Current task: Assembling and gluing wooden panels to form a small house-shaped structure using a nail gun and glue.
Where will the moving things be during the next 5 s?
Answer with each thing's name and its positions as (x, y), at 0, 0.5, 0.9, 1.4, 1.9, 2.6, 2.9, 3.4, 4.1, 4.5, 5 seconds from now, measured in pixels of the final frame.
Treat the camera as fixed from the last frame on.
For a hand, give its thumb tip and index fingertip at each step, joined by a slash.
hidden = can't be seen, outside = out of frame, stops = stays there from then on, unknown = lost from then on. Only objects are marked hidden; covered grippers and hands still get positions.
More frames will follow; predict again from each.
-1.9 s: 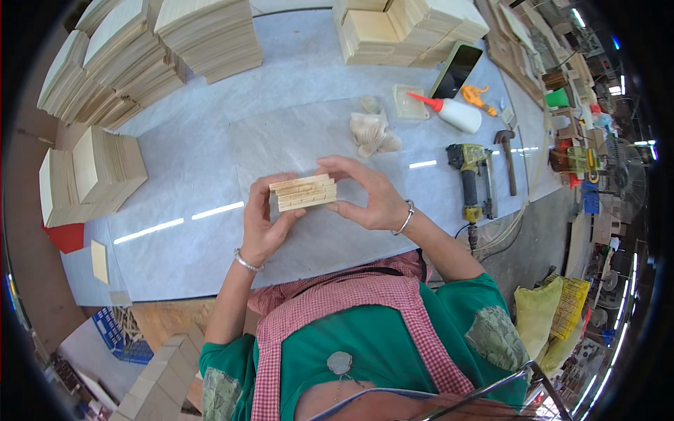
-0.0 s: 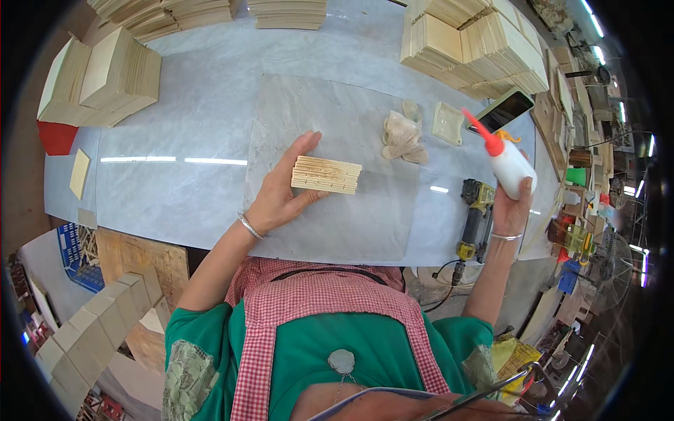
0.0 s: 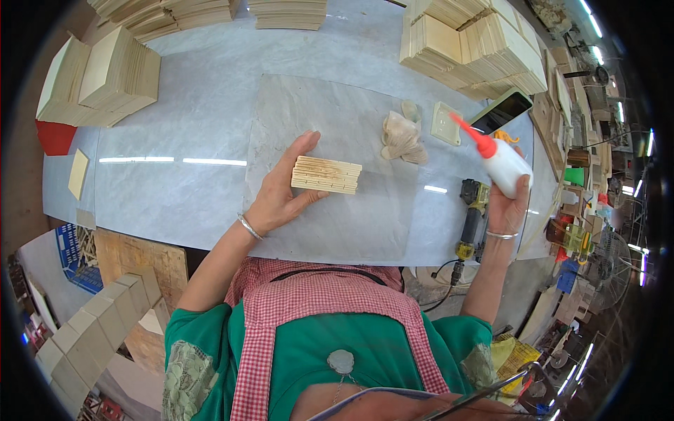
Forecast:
white glue bottle with red nozzle: (503, 166) (425, 153) (418, 152) (405, 136) (400, 134) (409, 133) (436, 144) (463, 159) (408, 139) (450, 158) (409, 147)
right hand: (524, 175)/(516, 151) (473, 149)/(451, 125) (466, 151)/(455, 120) (454, 146)/(457, 104) (447, 144)/(455, 101) (452, 147)/(463, 103) (473, 157)/(482, 115) (495, 171)/(500, 129) (454, 155)/(464, 108) (485, 172)/(493, 130) (460, 167)/(469, 116)

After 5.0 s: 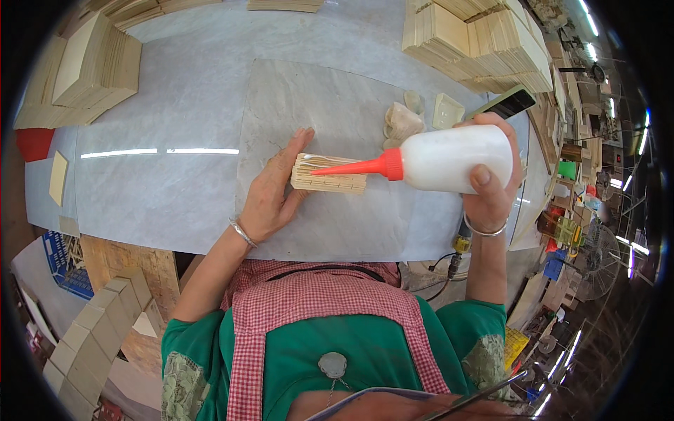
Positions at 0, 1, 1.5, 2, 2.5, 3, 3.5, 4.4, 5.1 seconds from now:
white glue bottle with red nozzle: (447, 160) (481, 176) (433, 158) (459, 173) (480, 186) (446, 164) (452, 168) (447, 174) (461, 180)
right hand: (476, 170)/(481, 115) (506, 184)/(510, 140) (461, 166)/(467, 112) unknown

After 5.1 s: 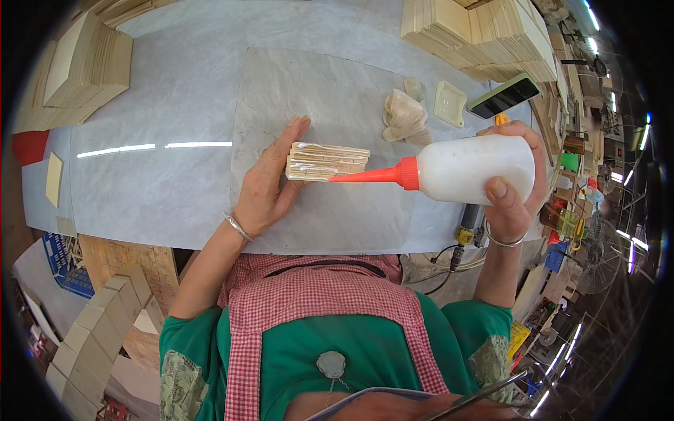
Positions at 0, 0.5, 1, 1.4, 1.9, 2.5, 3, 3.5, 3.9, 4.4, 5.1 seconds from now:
stack of grooved wooden panels: (326, 162) (325, 161) (302, 159) (285, 90) (268, 69) stops
white glue bottle with red nozzle: (465, 169) (488, 181) (487, 143) (471, 134) (487, 138) stops
single grooved wooden panel: hidden hidden hidden hidden hidden (231, 54) (305, 140) (319, 165) (314, 170) (314, 176) (305, 172)
square pale wooden panel: hidden hidden hidden hidden hidden (459, 18) (459, 18) (447, 12) (443, 17) (440, 18) (440, 168)
left hand: (308, 177)/(298, 117) (305, 173)/(295, 115) (294, 170)/(285, 122) (279, 99)/(262, 71) (268, 76)/(235, 52) (200, 58)/(224, 38) (293, 160)/(314, 124) (306, 168)/(307, 149) (299, 178)/(301, 161) (297, 182)/(298, 168) (291, 180)/(290, 165)
right hand: (490, 184)/(503, 123) (515, 194)/(519, 143) (516, 144)/(499, 132) (495, 133)/(490, 133) (404, 138)/(412, 121) (400, 153)/(407, 140) (425, 75)/(435, 69) (423, 21)/(447, 30) (421, 35)/(445, 35) (418, 30)/(453, 31) (472, 161)/(448, 132)

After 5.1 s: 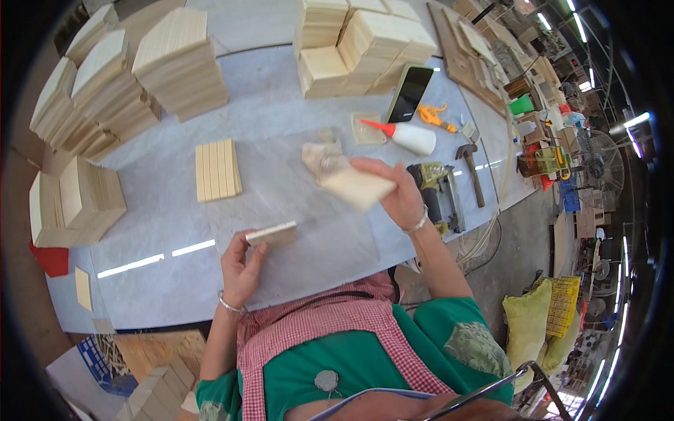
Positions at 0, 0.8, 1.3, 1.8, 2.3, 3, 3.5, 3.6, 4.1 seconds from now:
single grooved wooden panel: (273, 236) (287, 208) (295, 208) stops
square pale wooden panel: (357, 187) (334, 177) (278, 181) stops
left hand: (264, 246)/(260, 234) (282, 218)/(277, 207) (282, 215)/(278, 206) (284, 218)/(275, 205) (279, 213)/(272, 194) stops
right hand: (389, 166)/(361, 155) (361, 162)/(348, 163) (298, 170)/(292, 170) (297, 168)/(294, 179) (302, 176)/(297, 182) (320, 203)/(323, 192) (318, 209)/(319, 198) (318, 209)/(318, 198) (314, 204)/(306, 193)

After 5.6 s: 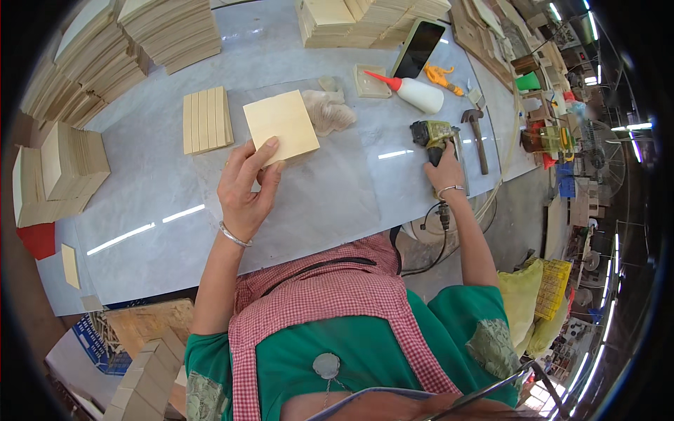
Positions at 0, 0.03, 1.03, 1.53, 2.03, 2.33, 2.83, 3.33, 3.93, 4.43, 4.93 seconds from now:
square pale wooden panel: (281, 127) (281, 126) (284, 125) (284, 125) (282, 124) (283, 124) (285, 125) (283, 127) (282, 125) (287, 130) (317, 194)
yellow pneumatic nail gun: (438, 149) (438, 149) (386, 149) (383, 150) (346, 151) (345, 149) (343, 151) (327, 160) (300, 173) (435, 157) (442, 150)
left hand: (278, 163)/(276, 140) (279, 163)/(276, 141) (284, 160)/(279, 138) (285, 163)/(281, 139) (284, 161)/(281, 138) (285, 161)/(282, 138) (284, 162)/(282, 139) (274, 170)/(273, 149) (266, 177)/(271, 147) (277, 167)/(272, 148) (276, 186)/(284, 179)
right hand: (428, 164)/(450, 142) (430, 165)/(451, 144) (389, 185)/(398, 189) (388, 186)/(396, 187) (363, 195)/(372, 191) (366, 198)/(373, 193) (369, 197)/(369, 183) (363, 204)/(368, 185) (347, 214)/(357, 193) (430, 180)/(441, 171) (431, 160)/(453, 144)

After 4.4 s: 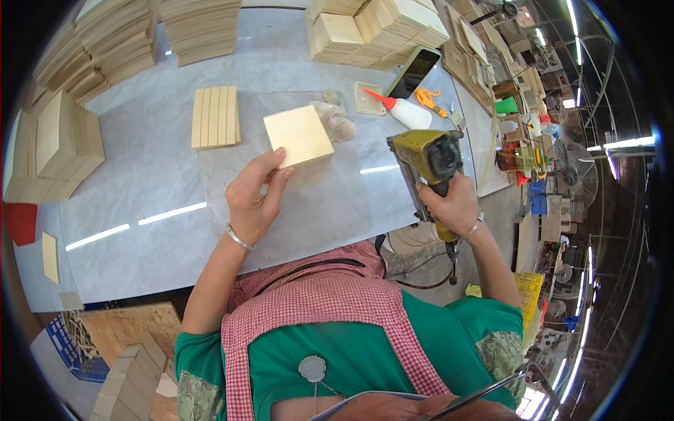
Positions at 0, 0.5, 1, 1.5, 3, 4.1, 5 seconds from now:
white glue bottle with red nozzle: (408, 113) (408, 113) (404, 114) (424, 117) (415, 144) (406, 116) (437, 115)
single grooved wooden panel: hidden (311, 156) (283, 182) (297, 163) (298, 158) (298, 164) (298, 164)
square pale wooden panel: (298, 136) (326, 195) (278, 214) (312, 183) (308, 180) (321, 178) (321, 178)
square pale wooden panel: (341, 28) (341, 28) (341, 28) (341, 28) (341, 28) (342, 31) (367, 70)
left hand: (285, 169)/(282, 151) (277, 189)/(284, 184) (272, 231)/(268, 217) (285, 196)/(284, 186) (297, 189)/(293, 181) (335, 49)/(315, 28) (345, 104)/(362, 89)
right hand: (419, 189)/(428, 182) (413, 175)/(433, 161) (414, 117)/(425, 108) (431, 120)/(430, 110) (428, 144)/(431, 112) (420, 107)/(409, 114) (369, 73)/(354, 82)

